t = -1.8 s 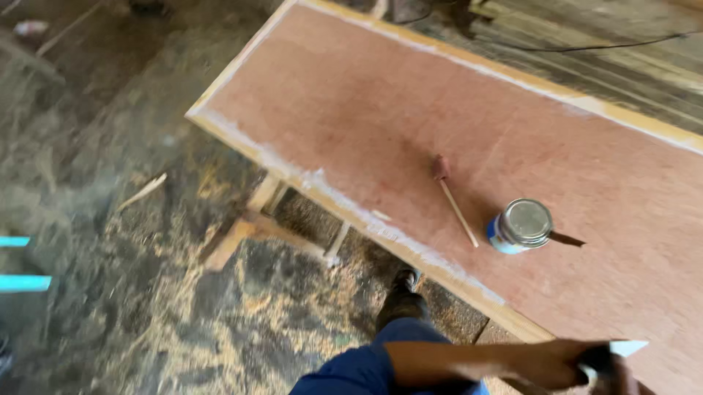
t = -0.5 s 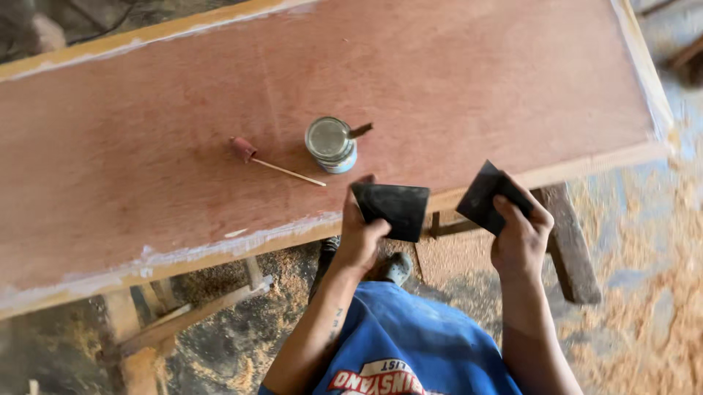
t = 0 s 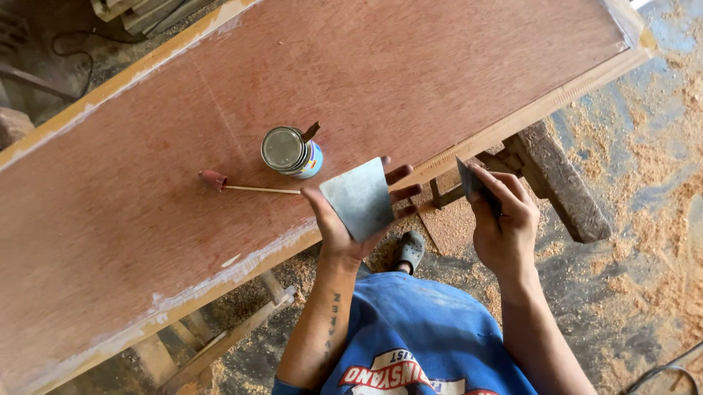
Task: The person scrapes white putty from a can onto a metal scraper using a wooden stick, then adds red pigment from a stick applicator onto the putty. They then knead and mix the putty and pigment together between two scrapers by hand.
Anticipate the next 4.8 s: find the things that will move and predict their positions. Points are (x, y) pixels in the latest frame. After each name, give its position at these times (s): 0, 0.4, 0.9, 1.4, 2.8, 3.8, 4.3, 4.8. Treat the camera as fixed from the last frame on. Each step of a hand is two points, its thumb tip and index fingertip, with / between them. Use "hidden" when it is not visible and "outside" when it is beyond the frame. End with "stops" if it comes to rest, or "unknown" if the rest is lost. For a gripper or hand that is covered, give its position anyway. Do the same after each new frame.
metal scraper: (359, 200) (408, 197) (389, 200) (390, 255) (455, 204) (439, 197) (424, 195) (404, 189)
metal scraper: (475, 184) (392, 221) (376, 232) (428, 182) (452, 237) (440, 234) (442, 216) (424, 209)
left hand: (309, 192)/(386, 161) (415, 228)/(415, 173) (402, 214)/(411, 176) (391, 223)/(404, 200) (456, 233)/(462, 188) (438, 234)/(443, 190) (431, 218)/(444, 169) (410, 216)/(405, 184)
right hand: (476, 194)/(476, 170) (401, 248)/(386, 222) (393, 275)/(370, 242) (418, 220)/(419, 195) (483, 268)/(494, 280) (447, 254)/(446, 230) (451, 234)/(454, 201) (432, 235)/(432, 206)

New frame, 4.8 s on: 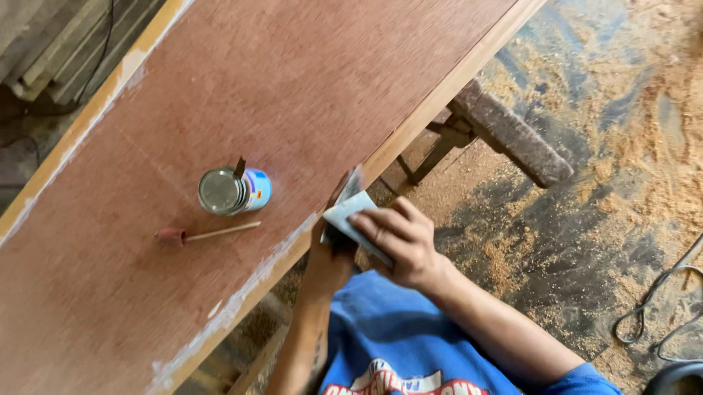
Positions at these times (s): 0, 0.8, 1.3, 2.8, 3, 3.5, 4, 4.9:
metal scraper: (345, 197) (327, 206) (358, 189) (367, 210) (384, 229) (392, 231) (315, 258) (238, 275)
metal scraper: (355, 222) (396, 201) (351, 229) (405, 272) (468, 247) (510, 245) (454, 232) (294, 195)
left hand: (357, 223)/(345, 192) (329, 226)/(352, 174) (370, 213)/(370, 172) (394, 231)/(379, 196) (408, 274)/(383, 205) (407, 273)/(389, 204) (306, 245)/(317, 239) (236, 245)/(240, 241)
right hand: (373, 244)/(358, 219) (398, 206)/(392, 191) (363, 253)/(337, 234) (401, 252)/(401, 239) (462, 231)/(466, 211) (483, 237)/(479, 215) (456, 225)/(465, 218) (264, 217)/(248, 170)

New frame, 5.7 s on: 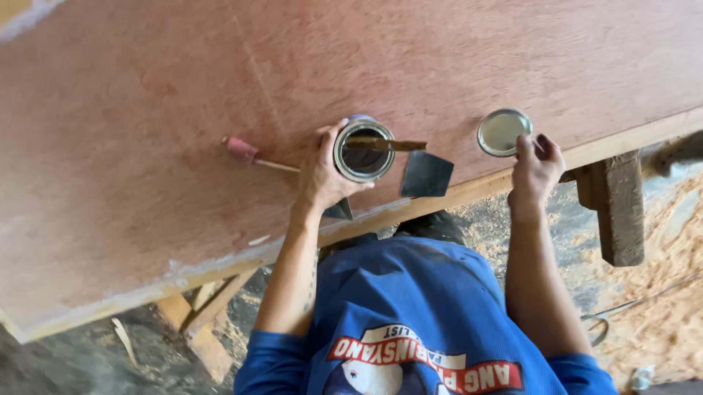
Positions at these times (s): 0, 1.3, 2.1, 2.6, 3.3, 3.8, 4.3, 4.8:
metal scraper: (339, 208) (339, 208) (339, 208) (339, 208) (339, 208) (339, 208) (341, 234) (308, 230)
blue putty can: (362, 148) (394, 146) (383, 155) (377, 160) (370, 159) (371, 138) stops
flat wooden stick: (390, 145) (414, 142) (403, 159) (393, 170) (396, 160) (416, 144) stops
left hand: (372, 183)/(344, 118) (395, 176)/(391, 112) (388, 176)/(376, 125) (389, 183)/(361, 134) (389, 181)/(344, 136) (378, 172)/(326, 131) (325, 198)/(335, 197) (302, 220)/(296, 209)
right hand: (522, 132)/(538, 127) (425, 155)/(426, 145) (412, 160)/(416, 161) (407, 169)/(406, 166) (428, 165)/(422, 167) (457, 150)/(452, 152) (457, 151)/(456, 154) (460, 147)/(459, 150)

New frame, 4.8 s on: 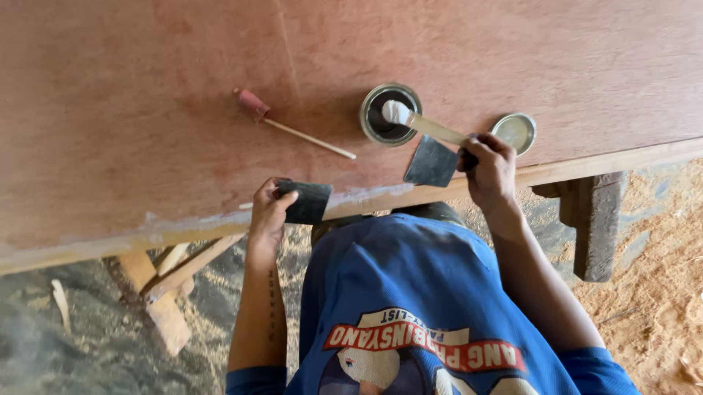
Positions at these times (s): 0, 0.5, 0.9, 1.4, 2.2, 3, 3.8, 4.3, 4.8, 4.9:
metal scraper: (304, 202) (305, 229) (361, 221) (413, 208) (496, 181) (496, 174) stops
metal scraper: (432, 162) (432, 162) (432, 162) (432, 162) (432, 162) (457, 166) (407, 212) (389, 184) (393, 182) (400, 193)
flat wooden stick: (431, 128) (426, 124) (424, 111) (428, 106) (426, 103) (424, 105) (425, 102) (453, 85) (472, 104) (478, 109)
left hand: (297, 193)/(292, 181) (294, 223)/(278, 219) (350, 229)/(343, 213) (391, 201)/(385, 201) (481, 178)/(470, 177) (479, 199)/(438, 151) (380, 210)/(376, 199) (362, 177)/(358, 148) (355, 155)/(368, 129) (358, 159)/(373, 129)
right hand: (470, 140)/(469, 143) (471, 129)/(468, 132) (467, 112)/(465, 115) (473, 101)/(470, 105) (472, 95)/(468, 100) (471, 98)/(466, 102) (465, 98)/(469, 101) (512, 73)/(511, 85) (551, 83)/(552, 99) (553, 87)/(552, 100)

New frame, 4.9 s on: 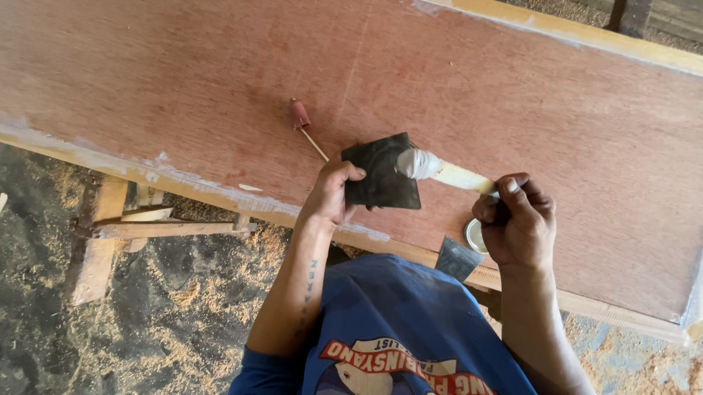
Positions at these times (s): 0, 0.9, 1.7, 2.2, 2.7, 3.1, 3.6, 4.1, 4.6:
metal scraper: (381, 172) (381, 175) (368, 190) (358, 188) (351, 190) (323, 172) (320, 151) (340, 144) (331, 154)
flat wooden stick: (457, 177) (435, 206) (418, 187) (401, 178) (399, 167) (432, 168) (415, 176) (402, 182) (429, 182)
left hand: (358, 170)/(378, 157) (359, 167)/(381, 138) (348, 178)/(366, 162) (336, 174)/(344, 162) (331, 182)/(347, 162) (301, 176)/(321, 157) (302, 168)/(313, 150) (327, 159)/(343, 149) (310, 155)/(319, 143)
right hand: (511, 181)/(508, 189) (467, 231)/(464, 222) (441, 203)/(440, 191) (435, 195)/(419, 174) (425, 179)/(419, 176) (453, 175)/(454, 164) (405, 174)/(410, 176) (424, 184)/(427, 180) (455, 190)/(458, 182)

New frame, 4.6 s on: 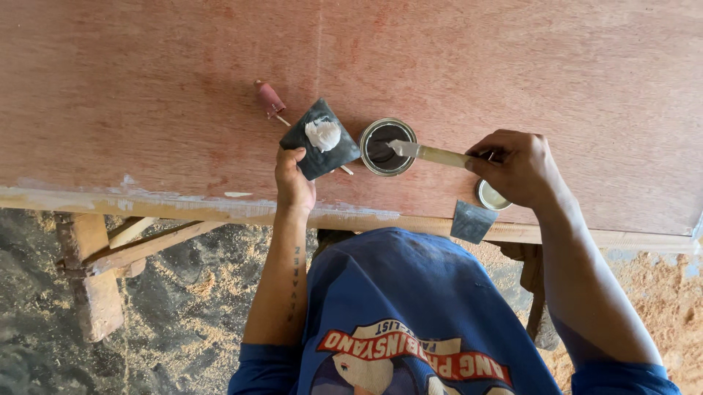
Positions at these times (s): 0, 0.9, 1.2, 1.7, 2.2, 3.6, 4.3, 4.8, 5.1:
metal scraper: (320, 140) (344, 115) (320, 118) (338, 135) (378, 159) (380, 163) (362, 153) (227, 182) (199, 171)
flat wooden stick: (438, 156) (397, 159) (422, 156) (455, 157) (477, 180) (453, 204) (430, 192) (397, 144) (403, 141)
left hand: (296, 147)/(301, 128) (330, 120)/(334, 111) (303, 133)/(306, 113) (315, 143)/(325, 124) (333, 160)/(353, 125) (342, 159)/(363, 141) (329, 151)/(348, 138) (206, 204)/(217, 173) (182, 190)/(194, 156)
right hand: (470, 162)/(470, 152) (422, 154)/(418, 149) (454, 157)/(453, 148) (497, 164)/(495, 157) (518, 199)/(530, 188) (486, 230)/(485, 228) (466, 229)/(465, 222) (419, 150)/(421, 137) (307, 161)/(311, 142)

